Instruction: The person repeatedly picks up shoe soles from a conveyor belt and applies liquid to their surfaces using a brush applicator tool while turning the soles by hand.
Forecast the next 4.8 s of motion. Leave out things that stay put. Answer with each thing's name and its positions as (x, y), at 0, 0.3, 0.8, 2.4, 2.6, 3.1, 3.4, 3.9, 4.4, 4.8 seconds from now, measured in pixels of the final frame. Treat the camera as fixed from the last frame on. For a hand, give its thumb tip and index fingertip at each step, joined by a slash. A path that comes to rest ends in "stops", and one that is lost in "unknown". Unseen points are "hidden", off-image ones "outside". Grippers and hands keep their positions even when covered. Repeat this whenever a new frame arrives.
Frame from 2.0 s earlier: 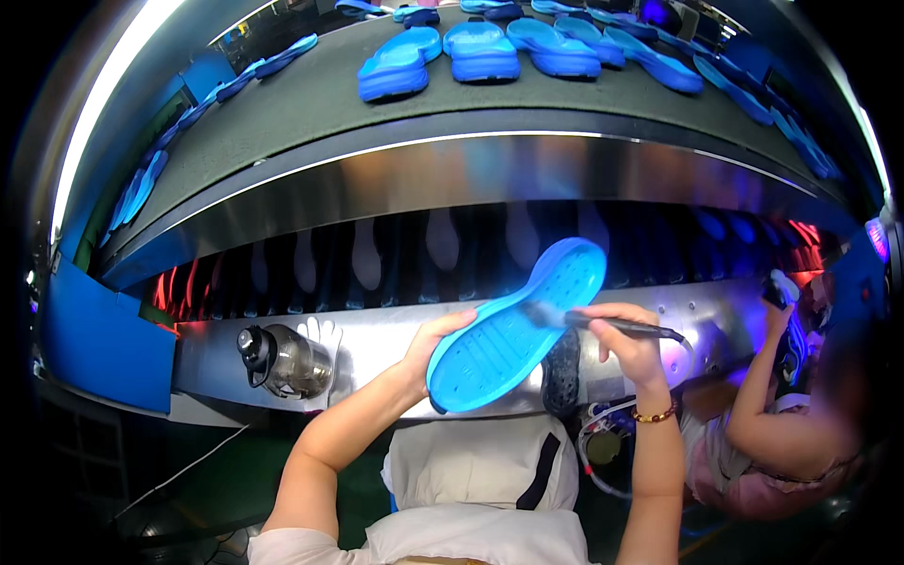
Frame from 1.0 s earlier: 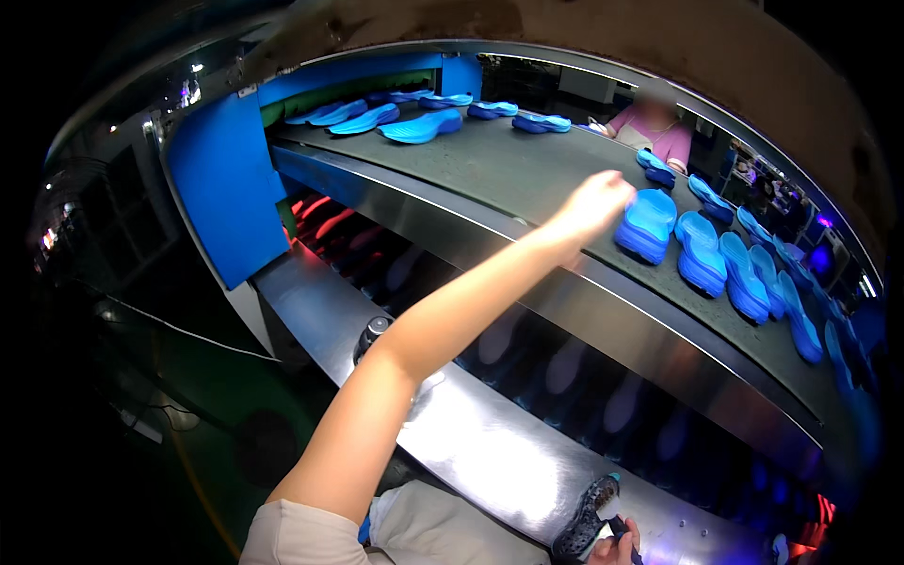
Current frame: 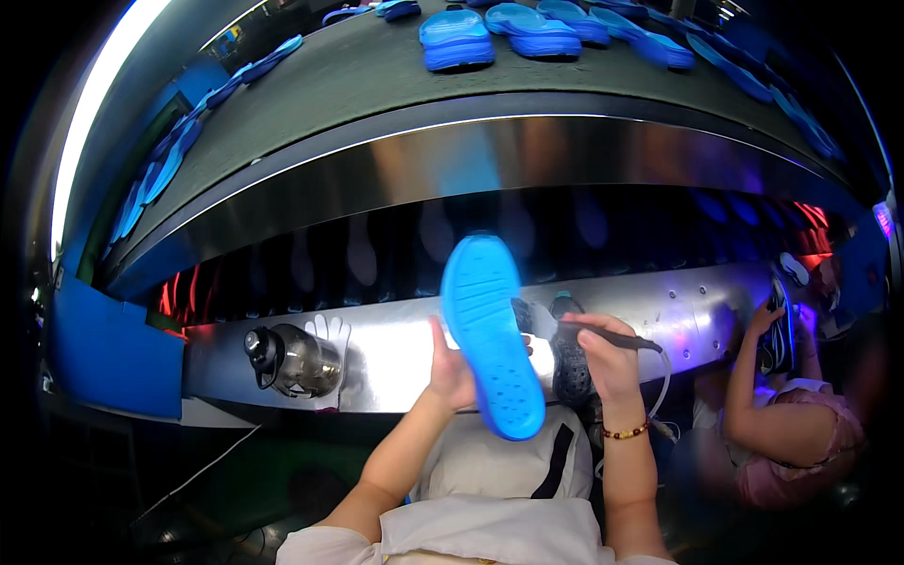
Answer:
black brush applicator: (593, 333) (573, 283) (575, 344) (583, 381) (595, 341) (584, 394) (598, 397) (605, 366) (542, 355) (545, 383)
blue shoe sole: (493, 336) (521, 339) (503, 334) (442, 246) (461, 227) (581, 295) (548, 340) (521, 323) (491, 323) (478, 318)
left hand: (434, 318)/(513, 321) (468, 313)/(540, 316) (447, 302)/(533, 308) (354, 259)/(465, 214) (369, 254)/(481, 214) (505, 298)/(549, 296) (510, 309)/(534, 326) (449, 292)/(490, 304) (427, 287)/(507, 276) (397, 286)/(482, 255)
right hand: (585, 326)/(578, 309) (545, 287)/(542, 272) (558, 336)/(549, 315) (565, 382)/(558, 364) (587, 353)/(582, 330) (567, 405)/(554, 391) (593, 405)/(577, 394) (594, 386)/(587, 367) (536, 361)/(533, 346) (535, 394)/(529, 378)

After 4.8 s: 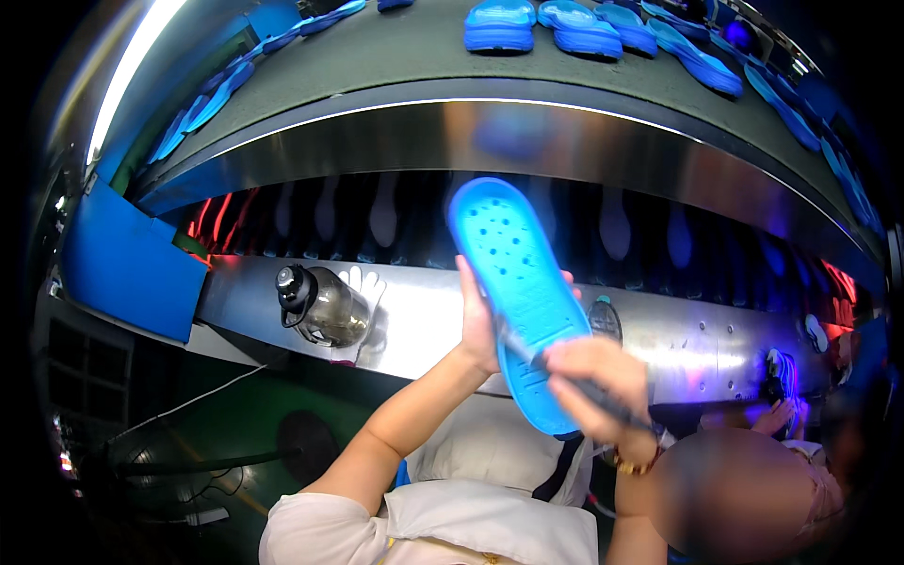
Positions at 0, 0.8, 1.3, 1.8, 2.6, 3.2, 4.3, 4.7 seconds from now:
black brush applicator: (576, 381) (555, 406) (573, 395) (582, 412) (610, 363) (655, 364) (655, 378) (646, 374)
blue shoe sole: (523, 304) (551, 233) (575, 221) (588, 327) (572, 329) (292, 73) (248, 78) (248, 78)
left hand: (451, 254)/(541, 243) (465, 279)/(520, 250) (465, 243)/(537, 237) (549, 288)/(581, 305) (524, 300)/(561, 316) (200, 142)/(253, 85) (333, 503)/outside (428, 395)/outside
right hand: (564, 390)/(563, 373) (561, 408)/(563, 384) (566, 397)/(563, 378) (581, 418)/(568, 408) (613, 370)/(605, 347) (663, 368)/(657, 345) (656, 377)/(652, 361) (650, 373)/(645, 359)

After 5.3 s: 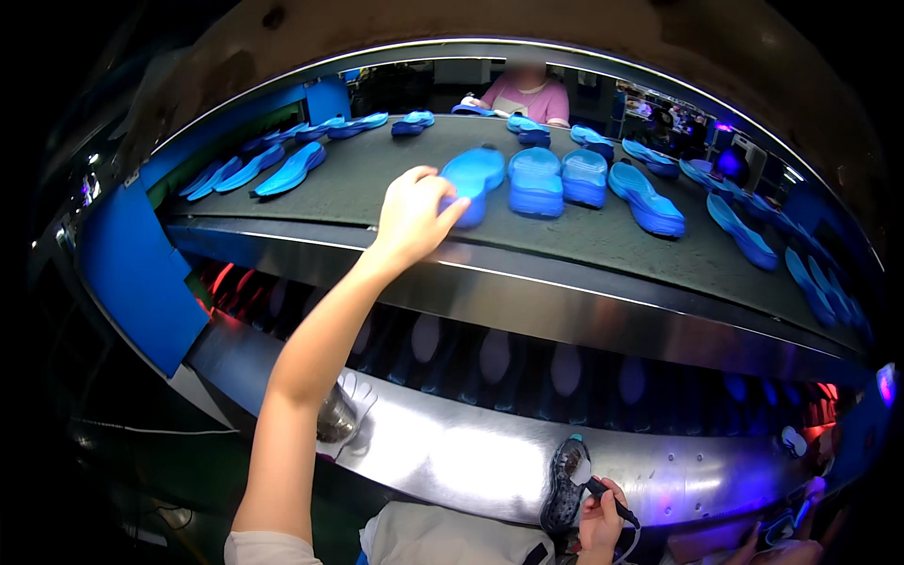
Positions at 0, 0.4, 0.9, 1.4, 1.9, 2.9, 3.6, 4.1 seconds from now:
black brush applicator: (605, 494) (615, 489) (592, 459) (549, 472) (566, 478) (587, 487) (584, 502) (604, 524)
blue shoe sole: (470, 184) (419, 305) (532, 460) (520, 446) (527, 461) (495, 382) (583, 416) (541, 477)
left hand: (462, 205)/(447, 198) (376, 388)/(412, 353) (484, 417)/(553, 438) (484, 412)/(539, 422) (486, 413)/(550, 434) (422, 364)/(521, 362) (516, 415)/(553, 410) (537, 447)/(539, 468)
right hand: (610, 490)/(606, 480) (607, 487)/(612, 472) (590, 465)/(588, 448) (534, 459)/(538, 449) (547, 480)/(548, 462) (563, 503)/(564, 487) (552, 517)/(552, 498) (584, 528)/(576, 515)

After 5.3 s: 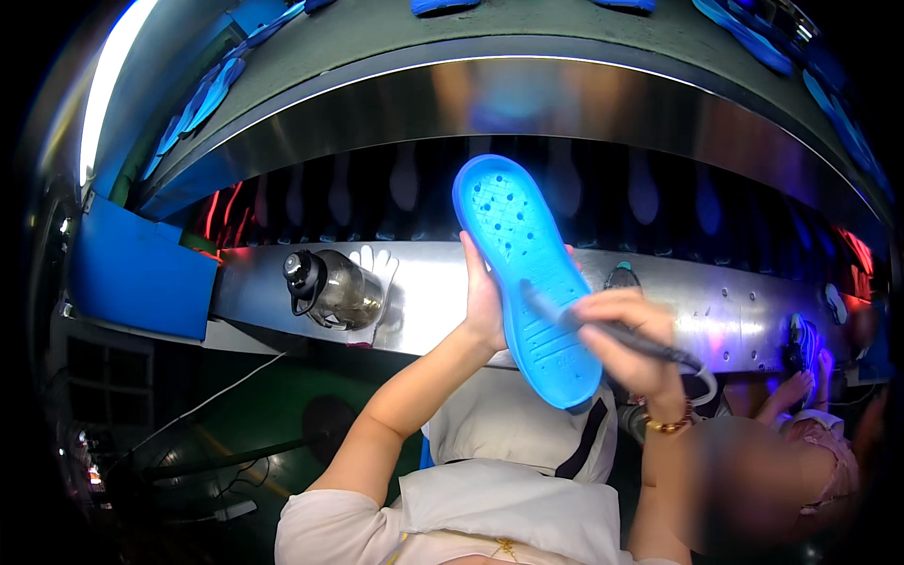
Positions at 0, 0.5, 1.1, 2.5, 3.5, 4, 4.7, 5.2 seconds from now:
black brush applicator: (610, 328) (614, 375) (580, 397) (646, 365) (667, 334) (680, 342) (627, 300) (563, 338)
blue shoe sole: (527, 282) (481, 217) (536, 165) (569, 305) (237, 49) (239, 74) stops
blue shoe sole: (445, 6) (445, 6) (445, 6) (445, 6) (445, 6) (427, 10) (500, 286) (527, 281)
left hand: (454, 230)/(546, 222) (382, 173)/(512, 154) (457, 222)/(527, 195) (532, 268)/(564, 287) (216, 116)/(245, 71) (403, 27)/(379, 19) (484, 302)/(520, 285) (478, 265)/(543, 261)
right hand: (583, 350)/(581, 330) (602, 390)/(596, 366) (572, 402)/(575, 374) (637, 382)/(623, 357) (674, 330)/(662, 314) (671, 342)/(674, 318) (621, 298)/(617, 281) (556, 340)/(553, 325)

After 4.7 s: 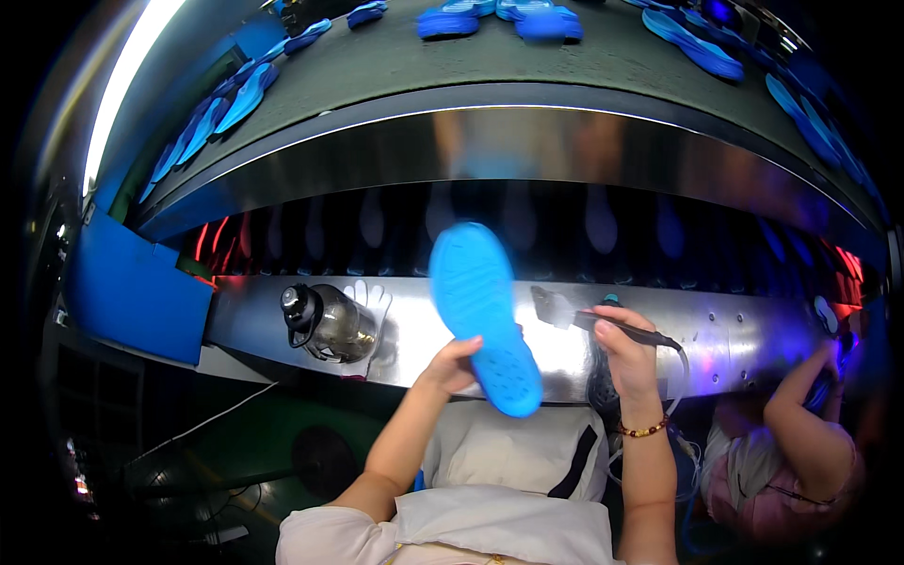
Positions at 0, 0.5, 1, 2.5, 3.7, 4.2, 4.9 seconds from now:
black brush applicator: (607, 323) (546, 363) (577, 374) (595, 397) (613, 350) (582, 381) (610, 375)
blue shoe sole: (484, 318) (511, 312) (525, 333) (602, 285) (534, 330) (520, 323) (545, 229)
left hand: (468, 333)/(503, 316) (461, 297)/(524, 291) (469, 292)/(549, 292) (519, 300)/(565, 298) (475, 272)/(558, 281) (448, 268)/(538, 260) (456, 286)/(533, 254)
right hand: (601, 322)/(597, 306) (540, 366)/(536, 352) (556, 380)/(546, 357) (579, 419)/(570, 401) (596, 359)/(594, 339) (573, 394)/(569, 375) (601, 396)/(602, 366)

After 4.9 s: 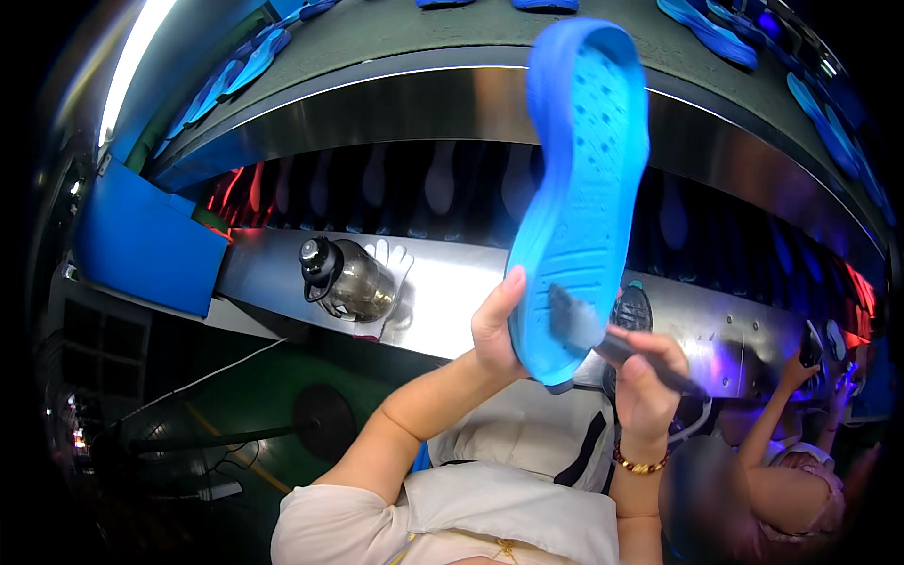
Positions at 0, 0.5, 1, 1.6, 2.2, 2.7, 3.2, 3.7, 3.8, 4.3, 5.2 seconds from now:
black brush applicator: (629, 353) (653, 342) (605, 431) (650, 389) (677, 297) (654, 334) (641, 355) (640, 352) (647, 348) (692, 338) (601, 376)
blue shoe sole: (579, 205) (601, 192) (634, 258) (590, 341) (588, 308) (223, 15) outside stops
blue shoe sole: outside outside outside outside outside outside outside (443, 1) (435, 9) (392, 175) (547, 289)
left hand: (494, 244)/(568, 225) (495, 228)/(574, 211) (548, 224)/(608, 245) (577, 312)/(581, 329) (540, 281)/(575, 293) (234, 91)/(280, 51) (440, 21)/outside (445, 21)/outside (415, 23)/(412, 15) (335, 266)/(409, 221) (509, 261)/(577, 273)
right hand: (618, 373)/(622, 343) (630, 366)/(643, 339) (592, 427)/(595, 419) (637, 397)/(629, 382) (669, 301)/(669, 283) (662, 336)/(654, 321) (637, 351)/(630, 340) (638, 344)/(627, 331) (645, 343)/(632, 330) (684, 340)/(686, 318) (587, 370)/(587, 354)

